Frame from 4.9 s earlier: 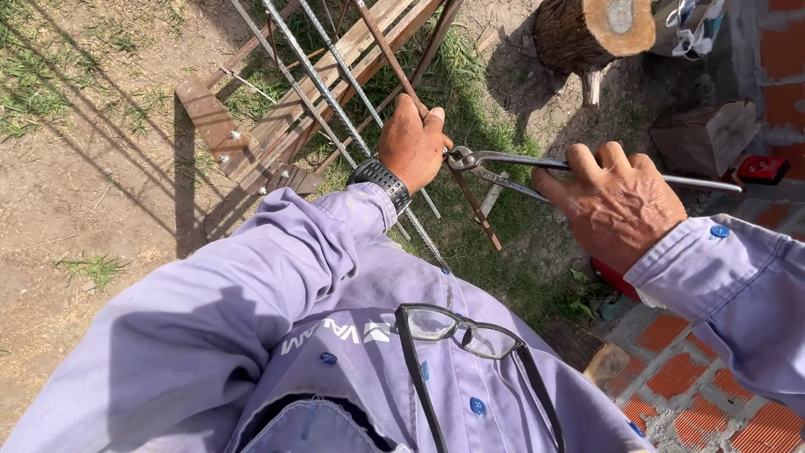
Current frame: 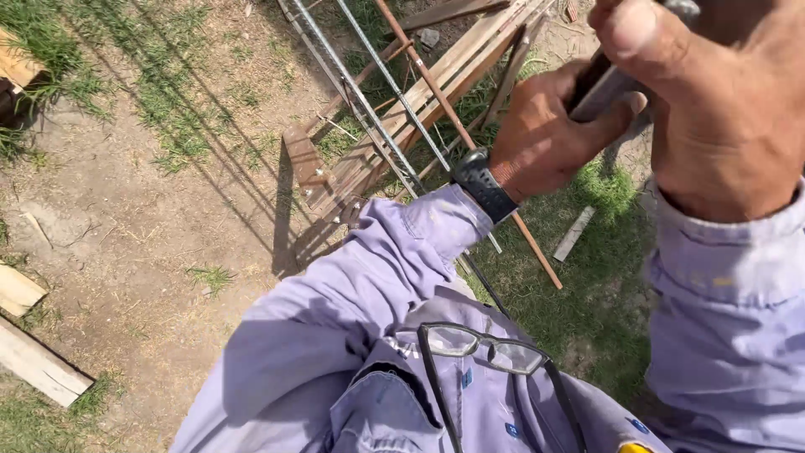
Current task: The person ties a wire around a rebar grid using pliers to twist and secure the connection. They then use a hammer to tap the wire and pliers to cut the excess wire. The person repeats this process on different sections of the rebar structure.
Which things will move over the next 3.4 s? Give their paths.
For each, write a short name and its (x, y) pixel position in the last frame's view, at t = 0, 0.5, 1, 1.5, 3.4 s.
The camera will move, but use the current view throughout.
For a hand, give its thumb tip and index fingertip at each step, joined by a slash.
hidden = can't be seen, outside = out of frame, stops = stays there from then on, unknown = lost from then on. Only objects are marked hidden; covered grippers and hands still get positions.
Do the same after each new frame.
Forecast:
long-handled metal pliers: (613, 86) (631, 155) (637, 142) (611, 152) (697, 277)
left hand: (635, 106)/(616, 104) (617, 195)/(639, 180) (654, 146)/(618, 149) (612, 204)/(629, 186) (710, 281)/(733, 270)
right hand: (600, 11)/outside (636, 114)/(668, 117) (654, 83)/(756, 48) (664, 73)/(731, 59) outside/(798, 347)

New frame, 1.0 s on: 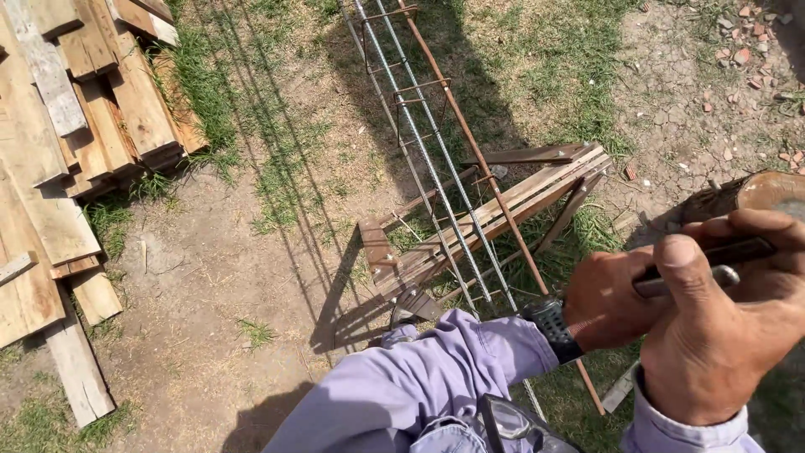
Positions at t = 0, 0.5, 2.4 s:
long-handled metal pliers: (667, 277) (645, 280) (748, 430)
left hand: (684, 284)/(657, 284) (647, 324)/(665, 314) (751, 426)/(775, 419)
right hand: (670, 234)/(743, 225) (681, 230)/(731, 230) outside

